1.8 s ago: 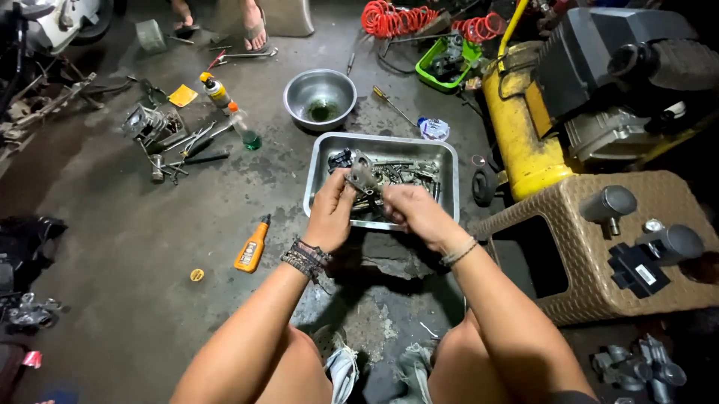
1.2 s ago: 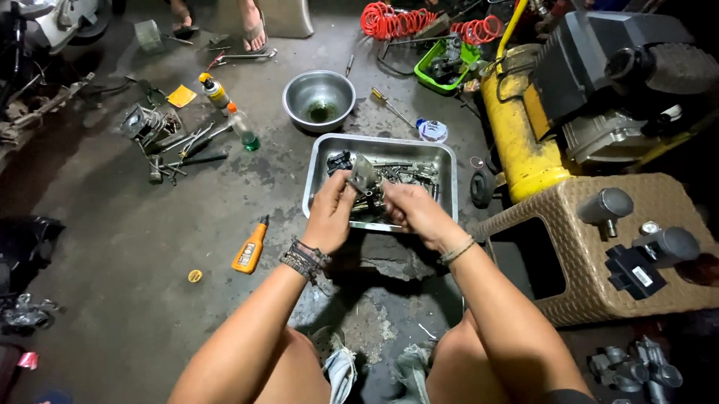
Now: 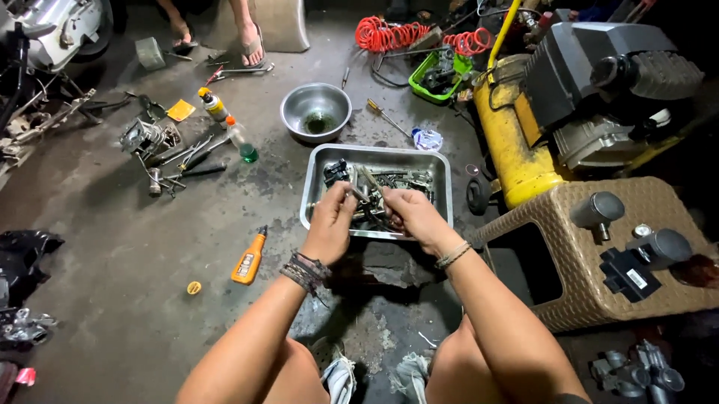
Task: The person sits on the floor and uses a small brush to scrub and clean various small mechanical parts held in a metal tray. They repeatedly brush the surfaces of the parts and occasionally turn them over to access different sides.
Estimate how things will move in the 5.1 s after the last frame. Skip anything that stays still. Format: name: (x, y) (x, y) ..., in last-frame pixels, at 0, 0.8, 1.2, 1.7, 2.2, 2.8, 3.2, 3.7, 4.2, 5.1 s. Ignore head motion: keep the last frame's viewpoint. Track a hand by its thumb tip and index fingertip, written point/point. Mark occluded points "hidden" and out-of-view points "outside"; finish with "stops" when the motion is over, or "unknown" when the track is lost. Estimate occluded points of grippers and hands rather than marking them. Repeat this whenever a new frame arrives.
small wooden-handled brush: (374, 183) (370, 198) (377, 185) (361, 198) (368, 191) (373, 188) (358, 199) (375, 186) (363, 196) (364, 196)
right hand: (382, 190)/(387, 213) (378, 197)/(382, 218) (385, 195)/(387, 214) (370, 204)/(375, 226) (378, 201)/(382, 222) (382, 199)/(385, 219) (367, 209)/(373, 233) (383, 198)/(382, 219) (371, 207)/(370, 234) (371, 206)/(374, 233)

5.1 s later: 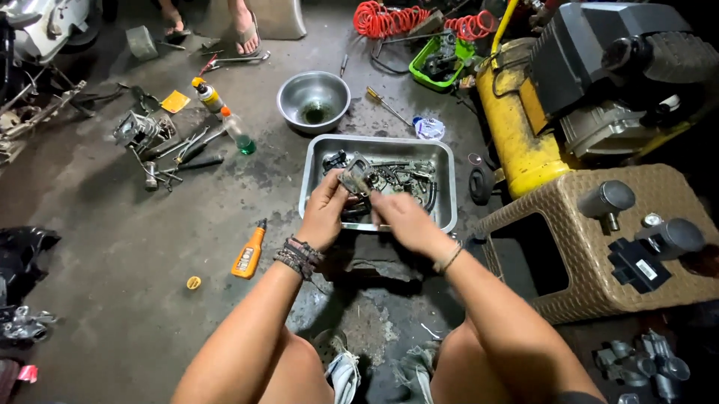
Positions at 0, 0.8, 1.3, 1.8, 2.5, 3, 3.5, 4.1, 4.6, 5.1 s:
small gray metal valve cover: (356, 175) (333, 166) (338, 168) (345, 173) (361, 177) (363, 184) (363, 190) (364, 187) (361, 179) (356, 181)
small wooden-handled brush: (365, 187) (407, 174) (401, 188) (399, 189) (365, 192) (376, 177) (381, 173) (380, 173) (393, 169) (386, 180)
left hand: (346, 182)/(358, 177) (324, 179)/(336, 171) (328, 179)/(340, 173) (336, 184)/(348, 176) (350, 192)/(364, 190) (353, 193)/(362, 195) (355, 194)/(365, 193) (351, 193)/(364, 192) (349, 189)/(361, 184) (341, 190)/(355, 189)
right hand: (373, 198)/(376, 226) (415, 188)/(420, 182) (420, 194)/(416, 190) (416, 194)/(415, 189) (375, 196)/(372, 204) (384, 187)/(381, 197) (393, 179)/(391, 192) (386, 177)/(390, 192) (400, 175)/(400, 194) (397, 186)/(402, 202)

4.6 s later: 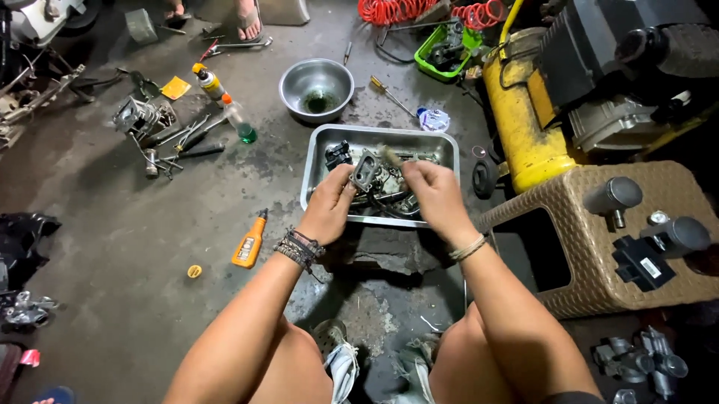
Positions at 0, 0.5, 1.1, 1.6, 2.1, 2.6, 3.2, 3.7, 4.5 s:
small gray metal valve cover: (364, 172) (359, 173) (316, 165) (287, 184) (346, 180) (374, 190) (368, 195) (378, 192) (388, 196)
small wooden-handled brush: (397, 162) (390, 172) (379, 180) (350, 181) (391, 174) (374, 202) (388, 184) (393, 175) (398, 173)
left hand: (351, 182)/(364, 176) (344, 182)/(358, 181) (305, 178)/(315, 181) (277, 193)/(284, 202) (331, 191)/(343, 188) (360, 196)/(372, 201) (354, 201)/(364, 204) (361, 198)/(375, 200) (370, 206)/(385, 203)
right hand: (404, 167)/(403, 187) (400, 179)/(406, 196) (388, 182)/(396, 193) (364, 185)/(367, 188) (395, 171)/(393, 191) (379, 194)/(396, 198) (394, 180)/(406, 191) (398, 171)/(413, 190) (408, 166)/(421, 187)

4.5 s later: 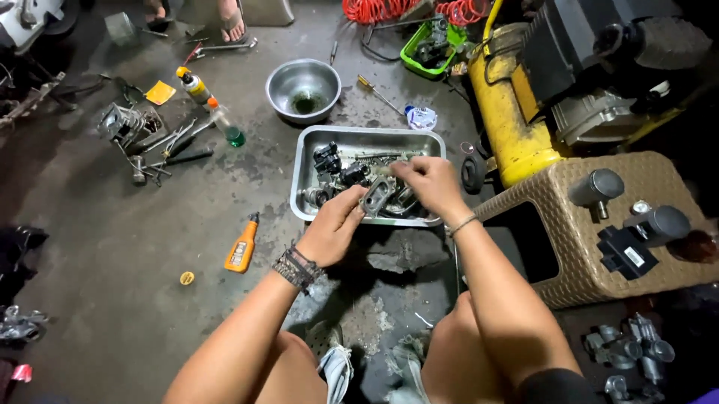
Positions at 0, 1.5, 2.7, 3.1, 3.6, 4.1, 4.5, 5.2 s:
right hand: (397, 165)/(410, 185) (403, 158)/(413, 181) (381, 171)/(384, 190) (389, 172)/(398, 191) (402, 163)/(412, 183) (386, 175)/(394, 193) (393, 171)/(400, 190) (389, 171)/(402, 190)

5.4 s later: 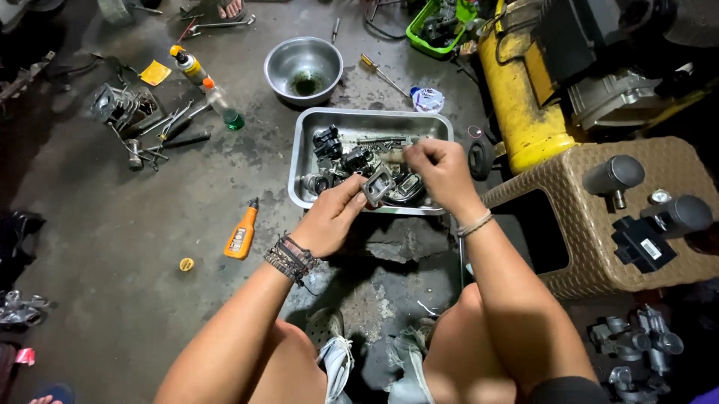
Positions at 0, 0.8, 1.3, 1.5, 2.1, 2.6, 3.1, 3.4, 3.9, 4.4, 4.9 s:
small wooden-handled brush: (399, 157) (384, 174) (389, 169) (383, 175) (404, 156) (389, 167) (409, 153) (406, 159) (391, 169) (403, 163) (390, 174)
right hand: (400, 149)/(412, 173) (389, 165)/(402, 180) (391, 163)/(404, 179) (386, 166)/(401, 180) (409, 149)/(422, 169) (394, 158)/(408, 179) (414, 147)/(421, 170) (411, 150)/(421, 172) (397, 159)/(404, 178) (411, 152)/(420, 173) (394, 165)/(400, 181)

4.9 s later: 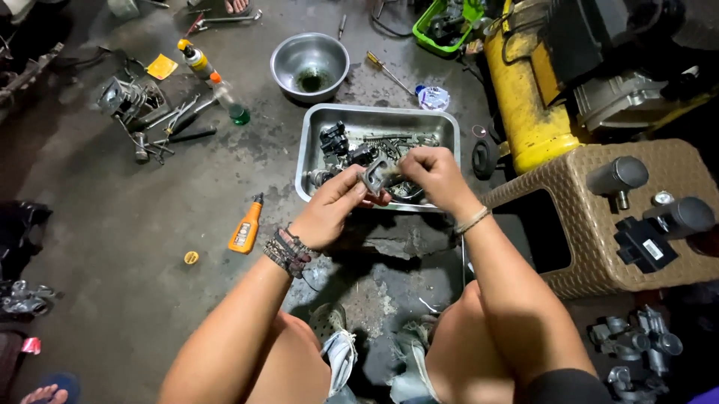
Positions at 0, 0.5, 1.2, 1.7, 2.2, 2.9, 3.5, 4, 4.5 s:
small gray metal valve cover: (377, 176) (368, 171) (360, 170) (366, 174) (369, 178) (373, 184) (369, 179) (368, 176) (373, 191)
small wooden-handled brush: (395, 171) (414, 159) (398, 168) (381, 177) (398, 155) (391, 163) (397, 166) (400, 163) (405, 177)
left hand: (367, 184)/(383, 185) (360, 180)/(377, 179) (351, 180)/(367, 179) (353, 182)/(369, 183) (353, 187)/(363, 191) (358, 190)/(366, 196) (356, 184)/(371, 188) (355, 182)/(371, 187) (362, 194)/(373, 203)
right hand: (399, 162)/(405, 178) (419, 151)/(426, 167) (403, 162)/(414, 170) (383, 170)/(397, 178) (404, 150)/(420, 162) (396, 158)/(419, 165) (401, 159)/(420, 168) (403, 155)/(417, 164) (403, 177)/(429, 170)

